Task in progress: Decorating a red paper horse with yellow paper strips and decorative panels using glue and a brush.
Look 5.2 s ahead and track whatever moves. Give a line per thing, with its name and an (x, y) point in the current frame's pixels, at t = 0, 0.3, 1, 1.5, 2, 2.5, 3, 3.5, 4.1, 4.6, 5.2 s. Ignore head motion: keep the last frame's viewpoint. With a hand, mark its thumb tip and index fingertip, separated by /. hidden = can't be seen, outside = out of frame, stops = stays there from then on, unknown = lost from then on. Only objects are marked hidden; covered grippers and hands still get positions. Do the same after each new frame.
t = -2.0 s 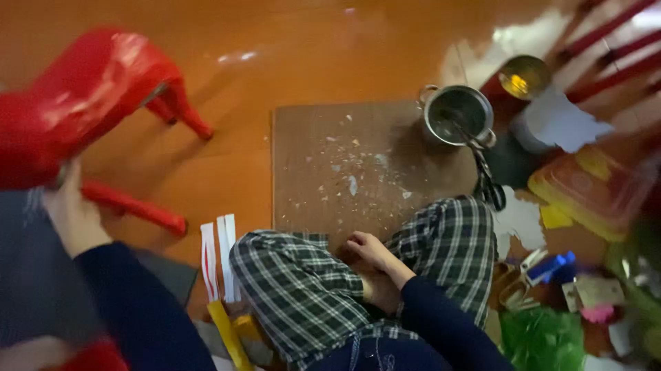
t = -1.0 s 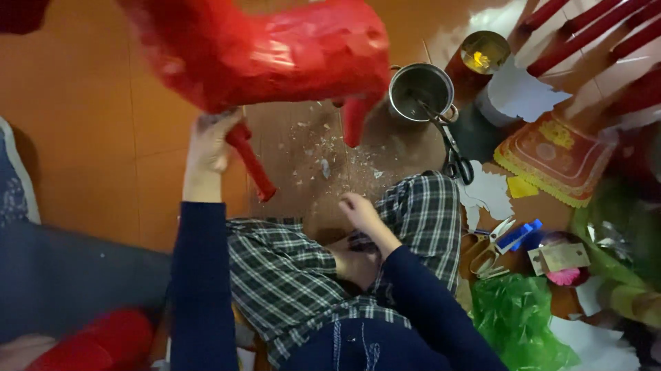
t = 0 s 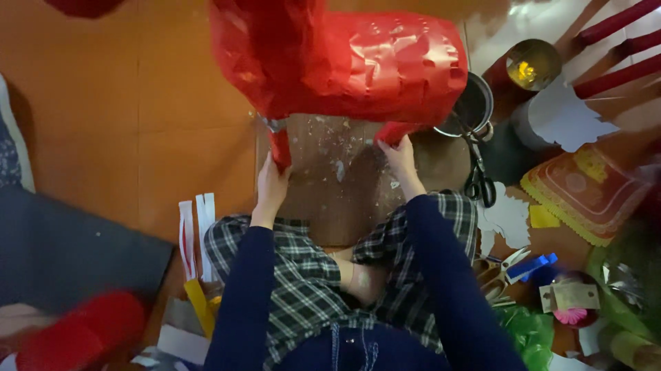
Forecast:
red paper horse: (330, 64) (340, 56) (338, 51) (325, 38) (330, 32) (330, 27) (329, 36) (324, 40) (309, 37) (317, 41) (325, 44)
glue brush: (462, 129) (462, 129) (459, 124) (457, 121) (485, 80) (275, 32) (277, 12) (314, 128) (436, 131) (334, 141) (367, 137)
left hand: (290, 164)/(277, 149) (292, 157)/(273, 145) (296, 164)/(276, 144) (278, 179)/(260, 168) (293, 164)/(279, 148) stops
right hand: (378, 139)/(388, 128) (380, 136)/(393, 126) (440, 133)/(442, 128) (455, 143)/(453, 125) (474, 144)/(466, 130) (321, 123)/(313, 96) (327, 109)/(318, 81) (332, 170)/(327, 158) (418, 165)/(423, 158) (331, 171)/(335, 166) (366, 173)/(356, 166)

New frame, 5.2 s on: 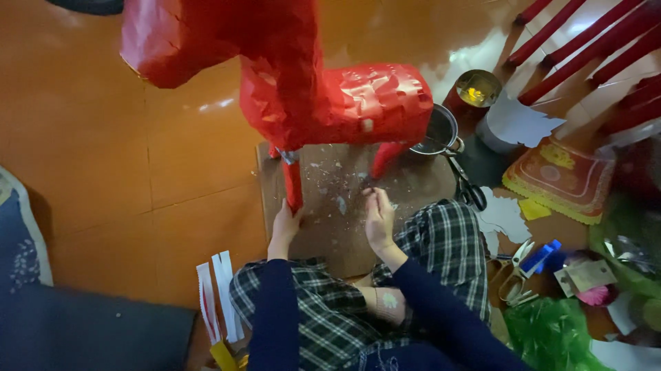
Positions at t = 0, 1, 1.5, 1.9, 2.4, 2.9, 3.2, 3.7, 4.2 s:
glue brush: (369, 163) (345, 149) (331, 141) (332, 141) (328, 141) (319, 153) (421, 160) (429, 153) (416, 150)
left hand: (304, 207)/(286, 199) (301, 209)/(285, 200) (302, 208)/(287, 198) (300, 207)/(287, 198) (301, 209)/(286, 198) (300, 208)/(287, 199) (302, 208)/(286, 201) (296, 205)/(287, 204) (299, 221)/(282, 229)
right hand: (375, 195)/(364, 191) (387, 179)/(388, 172) (349, 167)/(350, 160) (351, 166)/(352, 160) (346, 166)/(345, 160) (340, 174)/(338, 169) (415, 181)/(411, 175) (430, 157)/(433, 157) (500, 168)/(520, 170)

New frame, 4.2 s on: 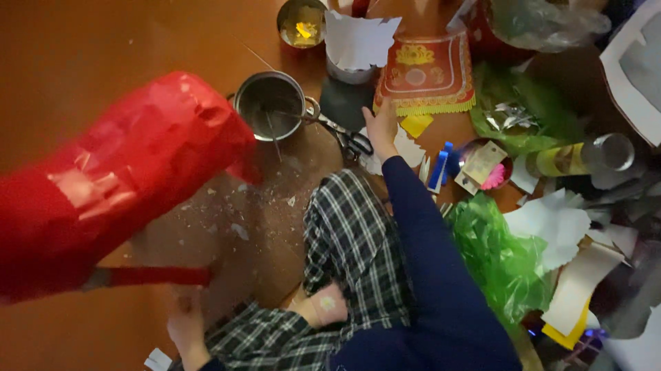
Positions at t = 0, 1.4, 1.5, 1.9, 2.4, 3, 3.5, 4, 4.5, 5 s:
glue brush: (274, 134) (274, 134) (274, 134) (275, 126) (278, 156) (253, 244) (270, 255) (279, 285) (233, 229) (282, 145)
red and gold decorative panel: (426, 75) (239, 265) (241, 259) (239, 258) (241, 253) (247, 245) (254, 240) stops
left hand: (199, 288)/(191, 301) (208, 287)/(202, 272) (208, 284)/(202, 272) (202, 280)/(202, 275) (206, 284)/(203, 278) (228, 282)/(231, 273) (244, 281)/(253, 272) (239, 283)/(242, 271) (216, 291)/(200, 290) (222, 269)/(219, 273)
right hand: (365, 107)/(384, 96) (278, 186)/(277, 188) (282, 151)/(278, 143) (285, 150)/(277, 128) (289, 178)/(283, 166) (285, 250)/(273, 244) (306, 259)/(292, 250) (325, 289)/(313, 280) (280, 241)/(263, 225) (291, 166)/(300, 148)

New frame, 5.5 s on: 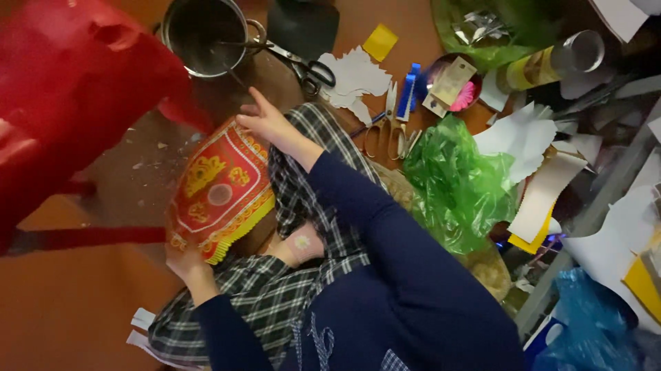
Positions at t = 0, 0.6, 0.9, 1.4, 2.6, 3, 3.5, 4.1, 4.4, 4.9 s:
large white jagged paper cutout: outside outside outside outside (413, 18) stops
narrow gray scalloped paper cutout: hidden hidden hidden hidden outside (238, 187) (220, 229) (199, 247) (200, 243) (201, 241)
left hand: (199, 229)/(173, 231) (195, 231)/(175, 237) (221, 241)/(221, 249) (289, 197)/(281, 195) (285, 208)/(283, 201) (264, 206)/(286, 190) (217, 233)/(209, 226) (188, 252)/(195, 242) (184, 261)/(188, 247) (177, 266)/(189, 238)
right hand: (238, 118)/(253, 88) (243, 112)/(242, 93) (307, 29)/(305, 30) outside outside (256, 189)/(258, 189) outside (232, 270)/(234, 255) (235, 261)/(236, 249) (241, 253)/(235, 246)

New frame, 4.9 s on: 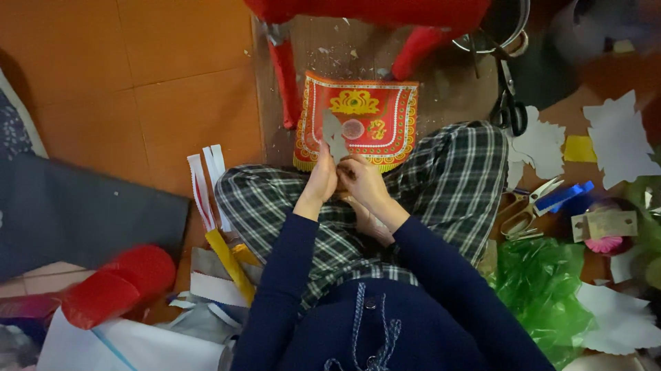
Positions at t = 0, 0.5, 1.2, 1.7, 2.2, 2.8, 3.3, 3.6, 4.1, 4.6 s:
red and gold decorative panel: (357, 124) (357, 124) (357, 124) (357, 124) (357, 124) (357, 128) (359, 128) (367, 136) (375, 137) (370, 131)
narrow gray scalloped paper cutout: (334, 137) (337, 131) (346, 133) (356, 128) (354, 133) (356, 130) (356, 132) (365, 132) hidden hidden
narrow gray scalloped paper cutout: hidden hidden (217, 112) (260, 133) stops
left hand: (322, 137)/(334, 127) (338, 143)/(325, 131) (222, 124)/(205, 114) (350, 128)/(356, 118) (356, 123)/(361, 109) (327, 121)/(323, 86) (324, 104)/(317, 90) (319, 114)/(312, 79) (361, 156)/(362, 146) (333, 144)/(322, 116)
right hand: (338, 174)/(339, 164) (344, 162)/(346, 160) (353, 142)/(356, 138) (359, 141)/(361, 138) (356, 148)/(364, 137) (345, 175)/(347, 173) (338, 171)/(344, 170) (342, 164)/(350, 169) (363, 152)/(361, 152) (352, 152)/(358, 153)

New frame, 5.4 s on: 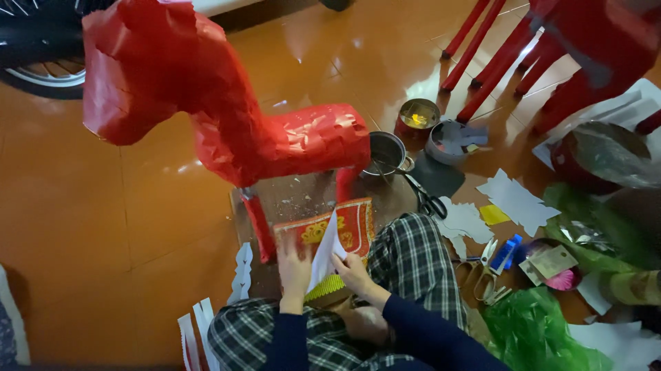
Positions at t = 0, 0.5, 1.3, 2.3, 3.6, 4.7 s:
red and gold decorative panel: (328, 250) (325, 245) (315, 184) (321, 170) (314, 175) (290, 180)
narrow gray scalloped paper cutout: hidden hidden (319, 187) (321, 177) (324, 182) (303, 178)
left hand: (309, 244)/(291, 225) (317, 257)/(324, 246) (251, 179)/(251, 180) (251, 178)/(245, 184) (332, 124)/(311, 117) (253, 171)/(188, 135)
right hand: (332, 256)/(335, 270) (334, 251)/(332, 230) (378, 151)/(377, 149) (372, 140)/(375, 141) (366, 139)/(370, 140) (313, 150)/(308, 113)

